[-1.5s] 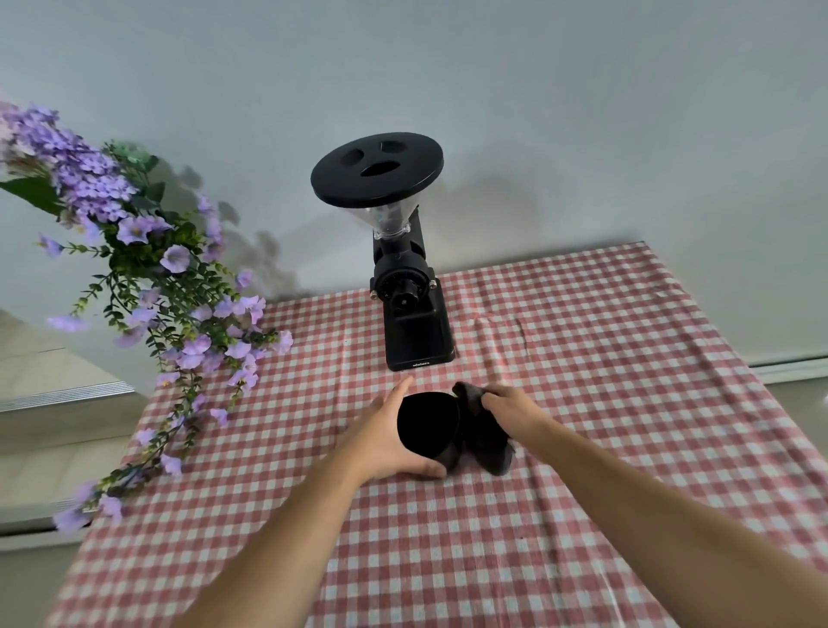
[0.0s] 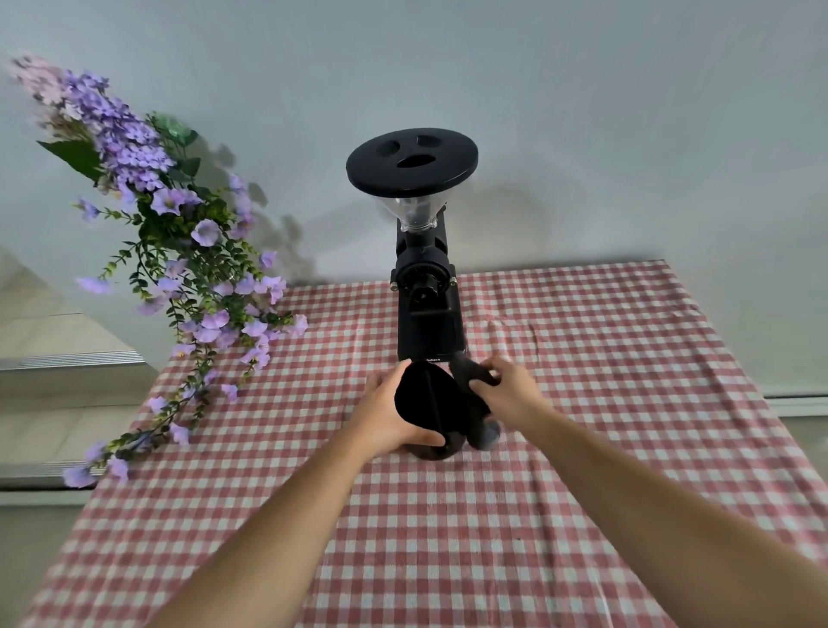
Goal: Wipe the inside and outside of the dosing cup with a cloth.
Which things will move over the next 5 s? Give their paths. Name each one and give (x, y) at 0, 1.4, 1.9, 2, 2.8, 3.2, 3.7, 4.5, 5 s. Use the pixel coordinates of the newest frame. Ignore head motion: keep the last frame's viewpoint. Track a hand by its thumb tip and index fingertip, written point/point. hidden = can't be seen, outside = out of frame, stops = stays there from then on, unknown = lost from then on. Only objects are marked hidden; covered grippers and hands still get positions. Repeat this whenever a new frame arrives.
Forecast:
dark gray cloth: (476, 403) (459, 370) (459, 411) (447, 397) (484, 427) (464, 443) (473, 425) (455, 383) (457, 418)
left hand: (447, 441)/(418, 358) (433, 448)/(405, 373) (433, 441)/(398, 370) (433, 440)/(392, 373) (432, 441)/(390, 378) (437, 436)/(385, 374) (416, 441)/(386, 374) (432, 449)/(399, 375) (431, 440)/(401, 371)
right hand: (475, 381)/(476, 374) (455, 356)/(450, 345) (443, 384)/(425, 373) (429, 366)/(423, 352) (470, 409)/(449, 417) (464, 430)/(447, 403) (460, 388)/(458, 397) (461, 399)/(446, 363) (453, 393)/(449, 360)

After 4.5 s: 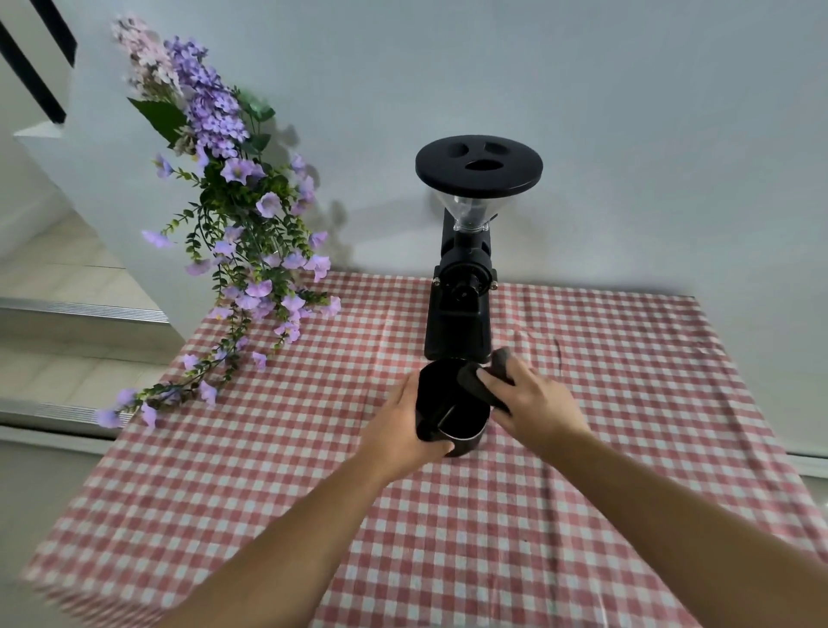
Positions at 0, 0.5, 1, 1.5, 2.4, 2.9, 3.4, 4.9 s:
black dosing cup with crossbar: (453, 407) (450, 404) (453, 405) (452, 406) (450, 406) (451, 407) (453, 371) (461, 369)
dark gray cloth: (486, 381) (484, 414) (505, 371) (515, 450) (535, 441) stops
left hand: (455, 441)/(431, 366) (454, 432)/(432, 363) (451, 433)/(433, 358) (455, 435)/(434, 359) (451, 442)/(422, 374) (432, 433)/(419, 418) (410, 367)/(410, 350) (438, 470)/(418, 423)
right hand: (489, 398)/(479, 361) (483, 391)/(481, 359) (501, 381)/(490, 358) (511, 409)/(508, 418) (502, 381)/(499, 376) (487, 369)/(476, 355) (495, 364)/(493, 347) (462, 482)/(485, 438)

